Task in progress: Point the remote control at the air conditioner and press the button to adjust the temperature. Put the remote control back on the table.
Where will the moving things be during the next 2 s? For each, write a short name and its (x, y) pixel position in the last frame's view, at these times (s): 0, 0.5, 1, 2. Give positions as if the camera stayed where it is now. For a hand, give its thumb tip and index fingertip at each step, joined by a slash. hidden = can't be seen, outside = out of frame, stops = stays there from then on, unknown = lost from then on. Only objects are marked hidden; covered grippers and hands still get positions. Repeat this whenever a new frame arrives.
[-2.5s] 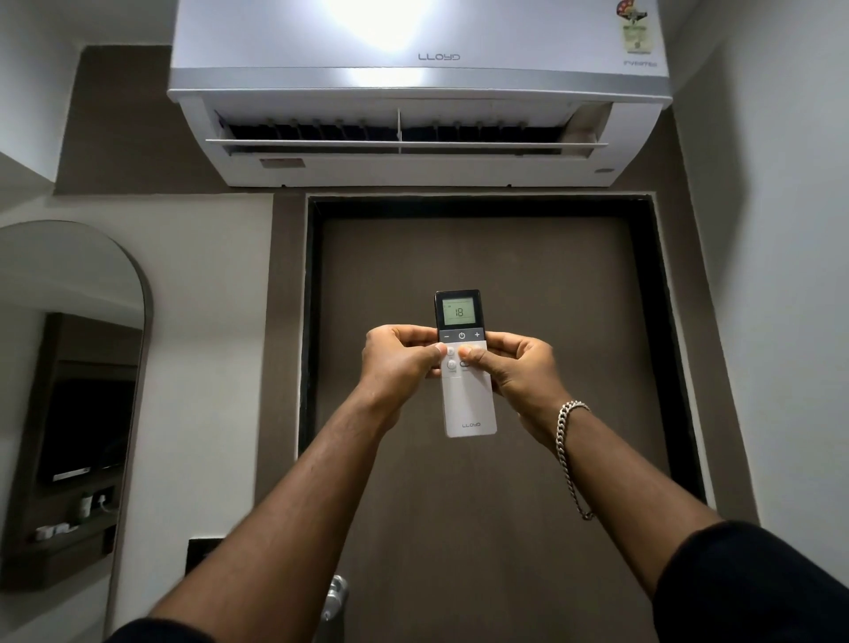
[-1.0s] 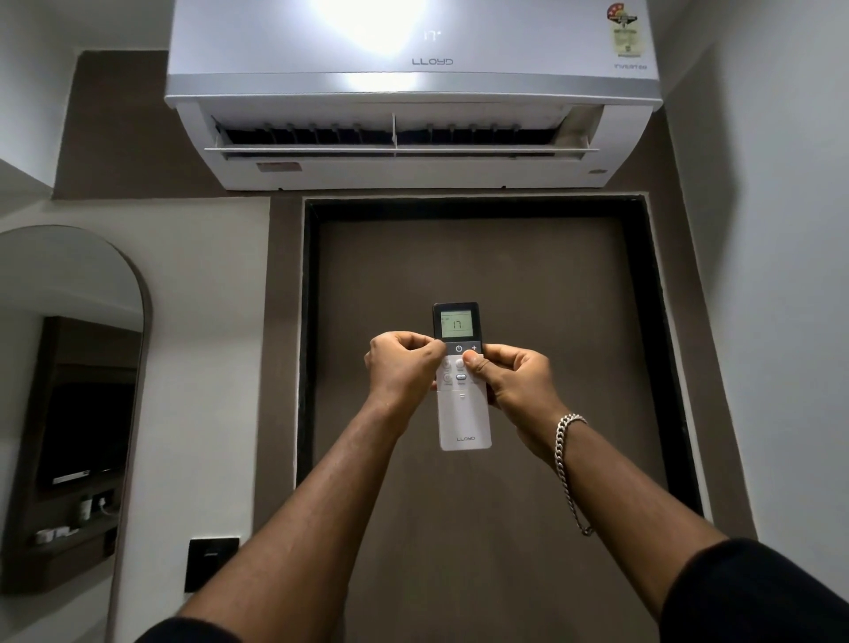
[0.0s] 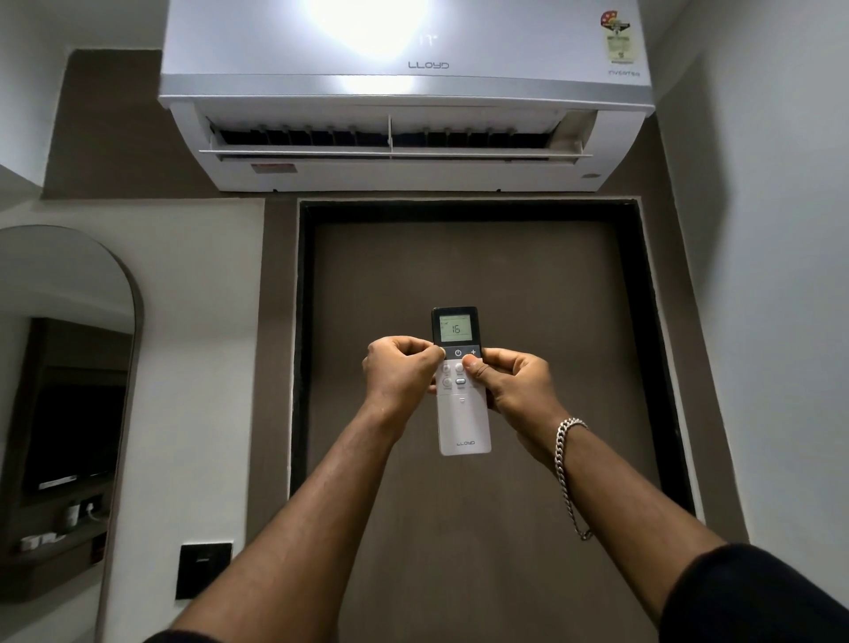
white air conditioner remote: (460, 381) (465, 381) (487, 400) outside
left hand: (439, 351)/(439, 356) (445, 348)/(441, 351) (465, 371)/(460, 365) outside
right hand: (466, 360)/(465, 355) (472, 359)/(470, 356) (491, 383)/(488, 380) outside

